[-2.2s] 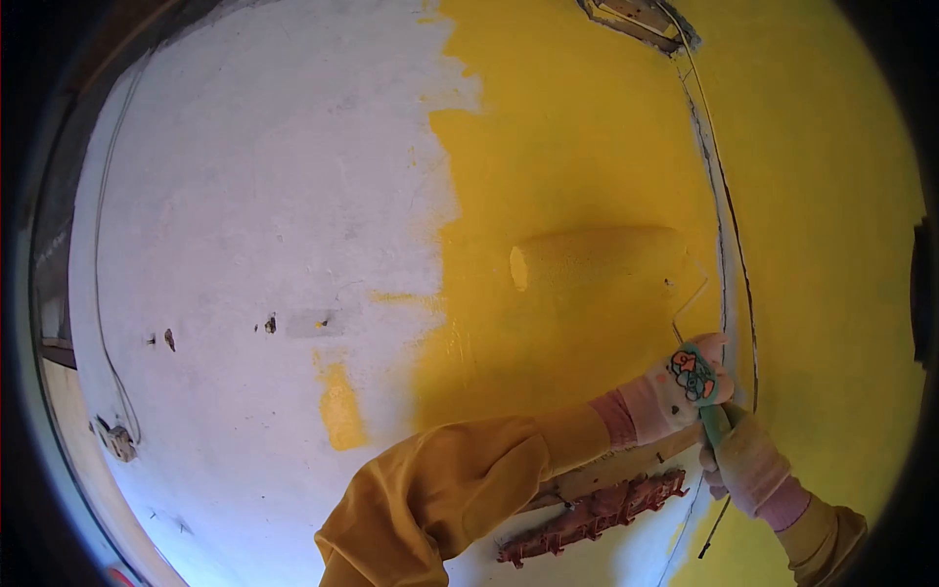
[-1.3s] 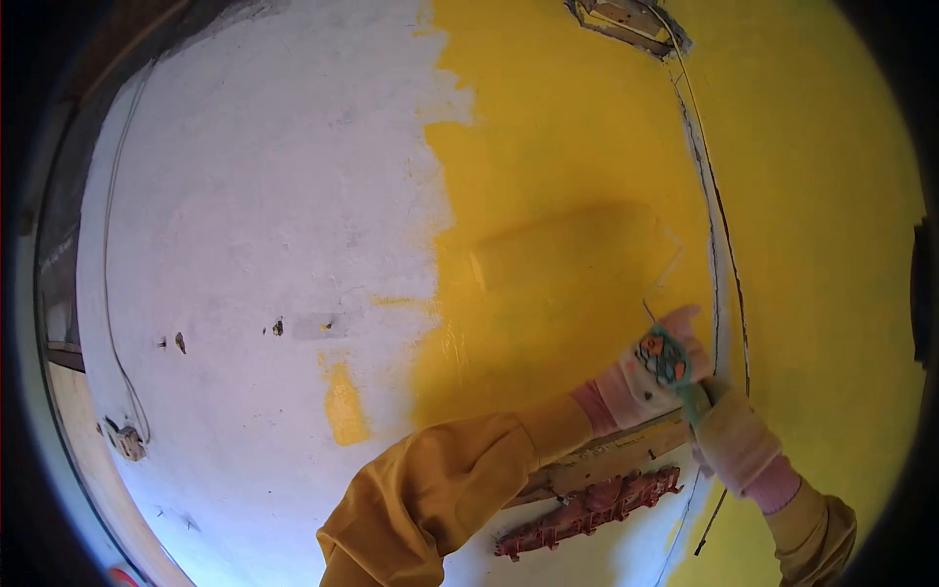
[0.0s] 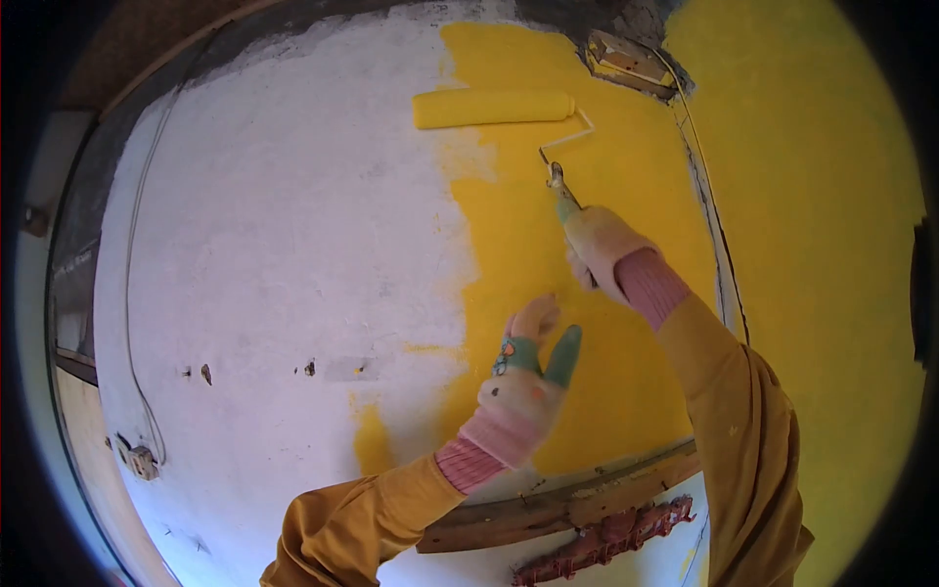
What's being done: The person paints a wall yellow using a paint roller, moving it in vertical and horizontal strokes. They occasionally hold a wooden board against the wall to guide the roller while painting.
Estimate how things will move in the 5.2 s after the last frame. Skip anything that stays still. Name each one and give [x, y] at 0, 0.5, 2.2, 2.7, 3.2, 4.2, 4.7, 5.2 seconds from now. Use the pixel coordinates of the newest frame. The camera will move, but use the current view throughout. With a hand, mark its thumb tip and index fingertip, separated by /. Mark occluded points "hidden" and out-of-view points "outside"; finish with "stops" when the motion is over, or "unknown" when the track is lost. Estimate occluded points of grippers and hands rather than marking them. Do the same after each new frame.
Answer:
yellow paint roller: [496, 109] [505, 266] hidden hidden [492, 165] [418, 225] [344, 115] [342, 103]
left hand: [571, 343]/[553, 306] [581, 426]/[583, 416] unknown
right hand: [571, 242]/[571, 252] [559, 483]/[562, 444] unknown

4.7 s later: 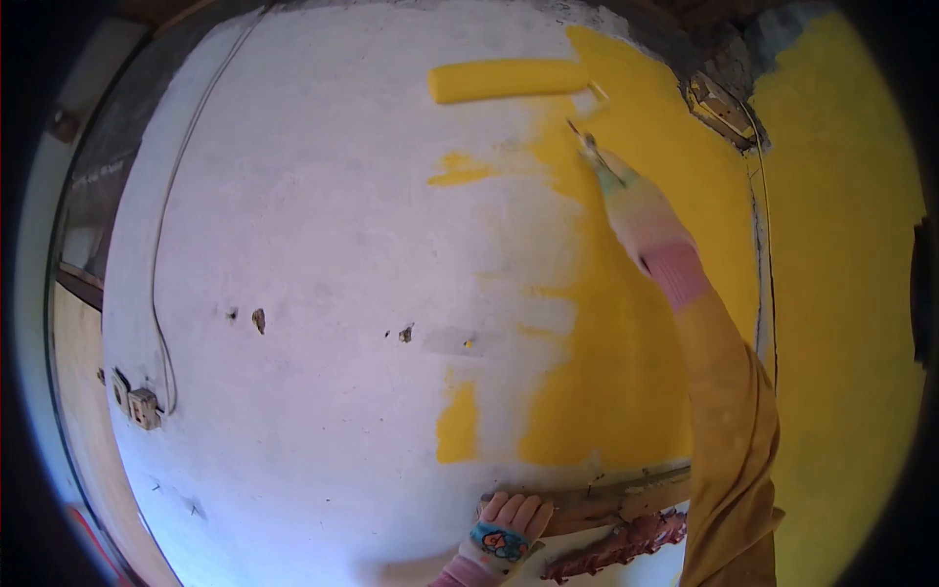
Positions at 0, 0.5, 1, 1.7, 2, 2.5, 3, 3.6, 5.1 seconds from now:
yellow paint roller: [509, 81] [507, 69] [504, 63] [518, 92] [510, 97] [510, 42] [512, 73] [504, 66] [512, 6]
left hand: [539, 525]/[548, 505] [531, 524]/[545, 502] [535, 522]/[542, 501] [536, 523]/[542, 507] [537, 522]/[544, 505] [533, 529]/[537, 508] [531, 529]/[536, 507] [527, 522]/[532, 508] [578, 536]/[549, 511]
right hand: [611, 188]/[594, 157] [626, 196]/[609, 154] [597, 152]/[596, 132] [616, 200]/[616, 186] [603, 206]/[602, 191] [584, 99]/[580, 100] [608, 159]/[610, 152] [590, 145]/[594, 137] [559, 49]/[569, 55]

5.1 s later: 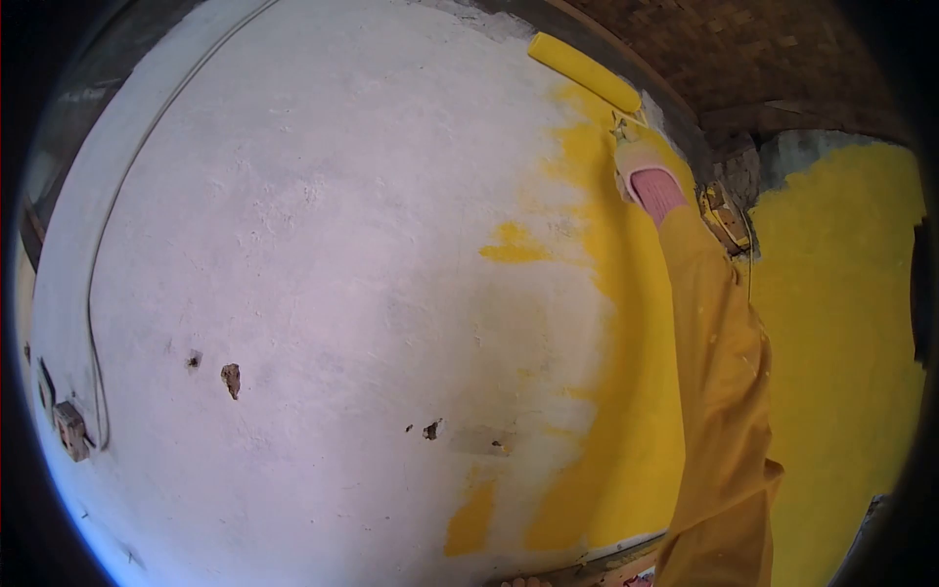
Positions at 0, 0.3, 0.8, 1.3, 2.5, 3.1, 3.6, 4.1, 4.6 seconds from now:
yellow paint roller: [585, 72] [611, 68] [618, 89] [626, 113] [628, 130] [614, 110] [612, 105] [605, 340] [612, 349]
right hand: [618, 132]/[619, 139] [654, 128]/[654, 134] unknown

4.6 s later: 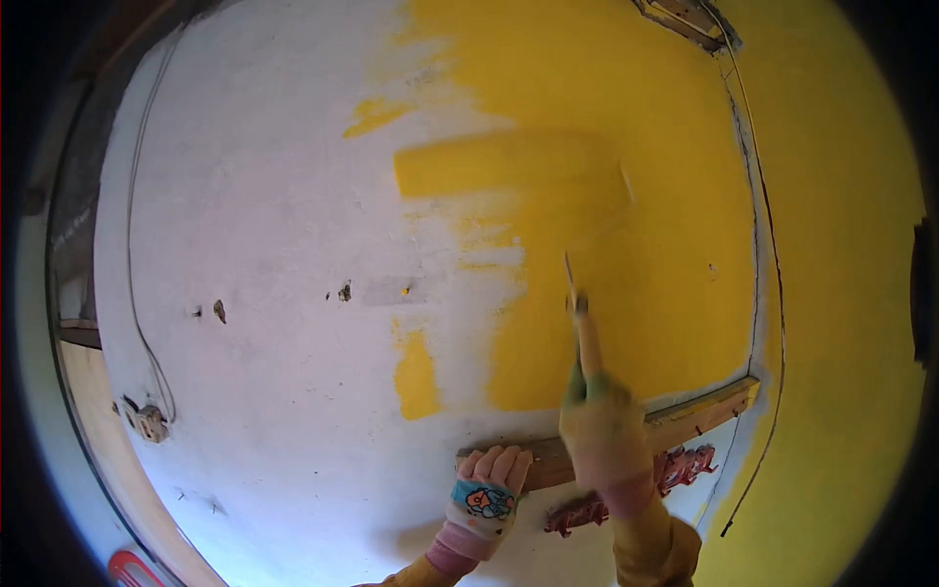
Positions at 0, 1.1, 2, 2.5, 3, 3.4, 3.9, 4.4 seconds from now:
yellow paint roller: [506, 164] [557, 294] [575, 295] [571, 315] [572, 293] [575, 333] [563, 367] [548, 414]
left hand: [525, 490]/[529, 457] [612, 432]/[609, 433] [625, 442]/[615, 452] [606, 449]/[605, 433] [629, 431]/[613, 432] [636, 446]/[620, 458] [628, 476]/[617, 488] [616, 504]/[613, 508]
right hand: [588, 392]/[592, 393] [616, 470]/[592, 496] [599, 486]/[578, 491] [616, 450]/[582, 475] [624, 455]/[594, 478] [619, 444]/[591, 463] [615, 504]/[585, 513] [593, 543]/[574, 544]

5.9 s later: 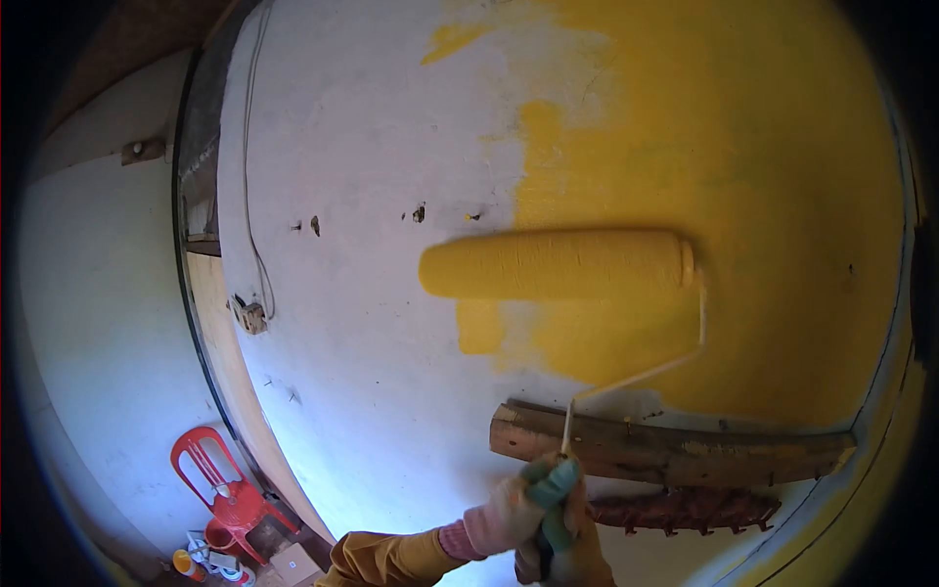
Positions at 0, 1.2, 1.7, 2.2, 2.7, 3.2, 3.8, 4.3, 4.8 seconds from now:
yellow paint roller: [558, 266] [437, 266] [454, 295] [457, 331] [466, 289] [486, 266] [476, 355] [483, 280] [530, 279]
left hand: [569, 477]/[575, 497] [448, 444]/[447, 452] [447, 469]/[450, 462] [451, 474]/[454, 477] [452, 467]/[459, 459] [490, 448]/[483, 464] [481, 492]/[480, 496] [491, 464]/[481, 482] [528, 477]/[517, 483]
right hand: [558, 514]/[534, 517] [435, 458]/[408, 478] [437, 473]/[407, 477] [435, 484]/[404, 468] [441, 473]/[415, 469] [469, 473]/[441, 472] [466, 520]/[442, 499] [470, 502]/[443, 496] [509, 505]/[469, 496]

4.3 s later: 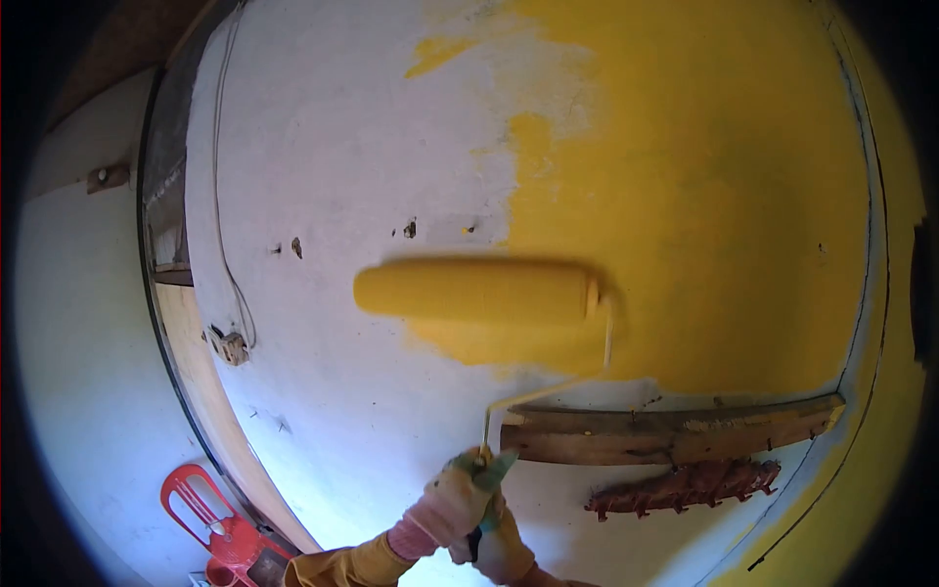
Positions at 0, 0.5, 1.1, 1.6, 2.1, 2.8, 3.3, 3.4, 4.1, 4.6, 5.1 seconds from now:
yellow paint roller: [477, 291] [521, 286] [436, 332] [428, 294] [443, 349] [496, 288] [581, 292] [624, 236] [632, 160] [639, 162] [638, 132]
left hand: [508, 469]/[501, 488] [545, 476]/[533, 484] [486, 477]/[481, 501] [464, 460]/[461, 457] [482, 495]/[480, 505] [514, 462]/[507, 475] [583, 498]/[582, 480] [621, 473]/[617, 448] [695, 338]/[663, 370] [719, 336]/[693, 356] [721, 294]/[699, 321]
right hand: [492, 509]/[461, 507] [529, 506]/[485, 504] [477, 503]/[442, 505] [474, 462]/[442, 483] [472, 532]/[460, 510] [517, 493]/[487, 491] [562, 513]/[530, 494] [596, 474]/[548, 472] [664, 365]/[623, 431] [697, 368]/[657, 442] [698, 332]/[668, 404]

